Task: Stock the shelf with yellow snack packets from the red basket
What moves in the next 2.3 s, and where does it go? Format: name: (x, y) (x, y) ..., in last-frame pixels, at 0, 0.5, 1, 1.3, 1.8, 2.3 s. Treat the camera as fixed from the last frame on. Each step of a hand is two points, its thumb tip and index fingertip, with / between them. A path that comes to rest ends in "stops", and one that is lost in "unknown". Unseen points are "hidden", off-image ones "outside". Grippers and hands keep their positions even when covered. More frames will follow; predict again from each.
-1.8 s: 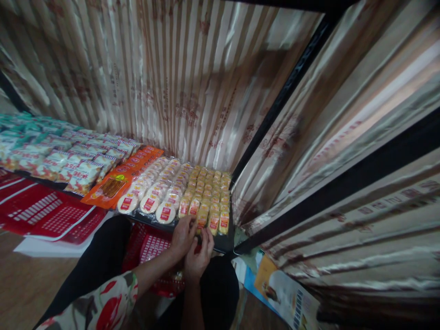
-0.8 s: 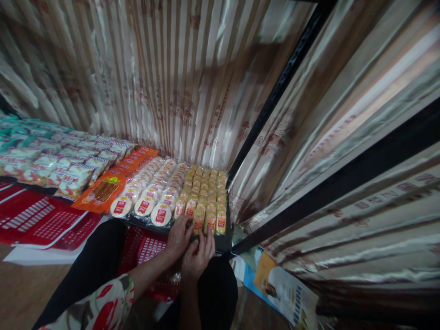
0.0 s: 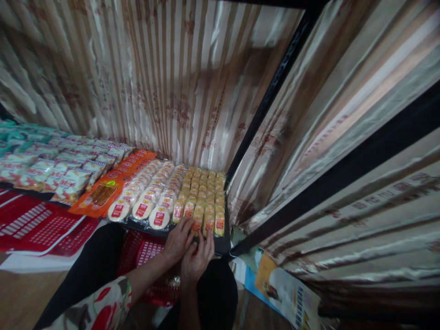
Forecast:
left hand: (190, 232)/(195, 221) (192, 233)/(197, 222) (192, 233)/(197, 221) (193, 232)/(197, 221) (194, 235)/(198, 222) (188, 247)/(193, 234)
right hand: (197, 244)/(199, 232) (197, 243)/(199, 232) (198, 243)/(201, 232) (198, 242)/(201, 231) (197, 244)/(200, 232) (195, 252)/(190, 247)

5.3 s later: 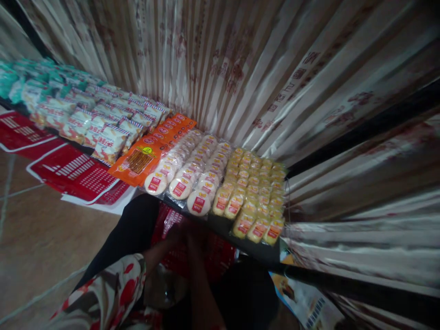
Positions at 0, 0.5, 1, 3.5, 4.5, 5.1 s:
yellow snack packet: hidden (180, 226) (179, 236) (181, 236) (185, 236) (192, 236)

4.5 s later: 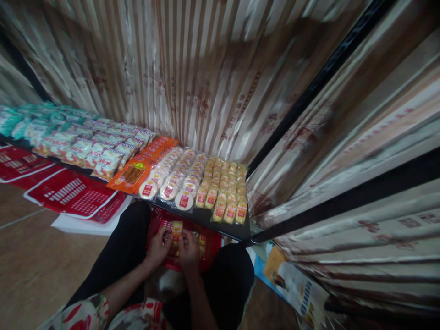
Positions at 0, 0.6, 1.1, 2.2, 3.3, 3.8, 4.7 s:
yellow snack packet: (177, 229) (181, 225) (198, 214) (208, 209) stops
left hand: (172, 236)/(171, 234) (176, 232)/(177, 229) (190, 220)/(193, 217) (200, 212)/(206, 205) (203, 214)/(206, 202) stops
right hand: (181, 237)/(179, 232) (187, 234)/(186, 227) (199, 227)/(202, 218) (208, 221)/(210, 209) (216, 222)/(217, 213) (218, 218)/(220, 208) (217, 220)/(218, 211)

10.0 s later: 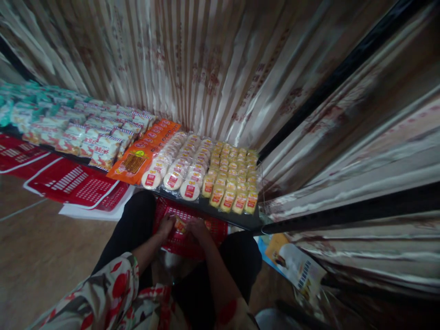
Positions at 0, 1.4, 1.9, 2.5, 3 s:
right hand: (185, 225)/(185, 226) (183, 231)/(180, 226) (185, 229)/(184, 220) (184, 231)/(183, 218) (175, 236)/(176, 219)

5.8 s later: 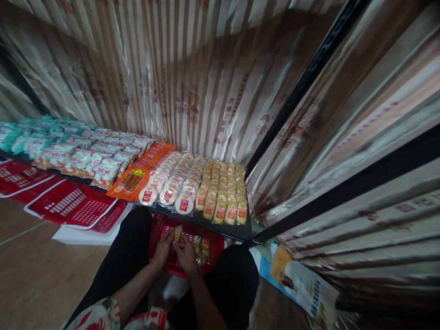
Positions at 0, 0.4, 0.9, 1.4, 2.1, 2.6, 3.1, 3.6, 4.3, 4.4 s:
yellow snack packet: (177, 235) (175, 237) (174, 232) (185, 226) (197, 206) (198, 206) stops
left hand: (174, 235)/(174, 232) (171, 240)/(170, 234) (170, 239)/(171, 234) (180, 233)/(180, 226) (191, 213)/(191, 206) (192, 212)/(193, 205) (194, 210)/(194, 203) (196, 210)/(195, 200) (198, 217)/(198, 204) (198, 217)/(198, 203)
right hand: (174, 241)/(175, 236) (176, 242)/(173, 237) (180, 240)/(177, 232) (190, 237)/(190, 226) (201, 216)/(201, 206) (203, 217)/(203, 207) (203, 217)/(201, 207) (211, 215)/(209, 207) (213, 213)/(213, 205) (215, 212)/(216, 204)

